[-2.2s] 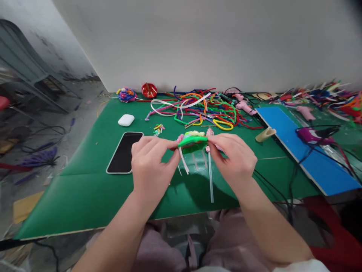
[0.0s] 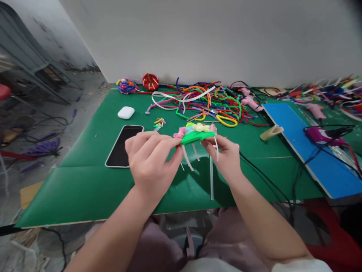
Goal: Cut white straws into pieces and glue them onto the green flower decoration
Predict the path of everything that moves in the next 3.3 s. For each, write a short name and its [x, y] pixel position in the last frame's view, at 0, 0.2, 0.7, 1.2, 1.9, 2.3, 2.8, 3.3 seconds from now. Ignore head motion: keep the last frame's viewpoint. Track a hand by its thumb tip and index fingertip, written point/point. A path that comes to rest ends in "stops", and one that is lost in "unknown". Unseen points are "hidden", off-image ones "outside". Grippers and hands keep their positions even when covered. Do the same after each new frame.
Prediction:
green flower decoration with white straws: [197, 134] [198, 134] [196, 135] [188, 131] [180, 127] [176, 126] [171, 126] [172, 127]
pink hot glue gun: [213, 132] [213, 132] [213, 132] [213, 132] [214, 138] [221, 134] [228, 169] [213, 186]
left hand: [177, 144]/[179, 144] [177, 144]/[180, 145] [176, 143]/[180, 144] [169, 137]/[171, 138] [164, 135]/[166, 134] [160, 131]/[160, 132] [156, 133]/[155, 137] [155, 138]/[155, 142]
right hand: [204, 142]/[202, 143] [204, 143]/[203, 144] [204, 145]/[203, 146] [204, 145]/[206, 138] [216, 147]/[216, 137] [225, 146]/[221, 137] [214, 171]/[215, 164] [217, 172]/[211, 168]

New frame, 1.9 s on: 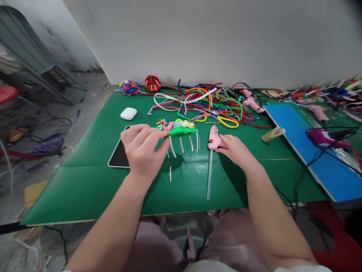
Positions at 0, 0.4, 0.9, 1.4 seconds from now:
green flower decoration with white straws: [182, 128] [178, 127] [173, 127] [174, 128]
pink hot glue gun: [215, 139] [223, 135] [229, 170] [214, 187]
left hand: [166, 136]/[168, 135] [162, 132]/[163, 133] [158, 134]/[157, 137] [157, 139]/[157, 143]
right hand: [217, 148]/[217, 138] [226, 147]/[223, 138] [216, 172]/[217, 165] [218, 173]/[212, 169]

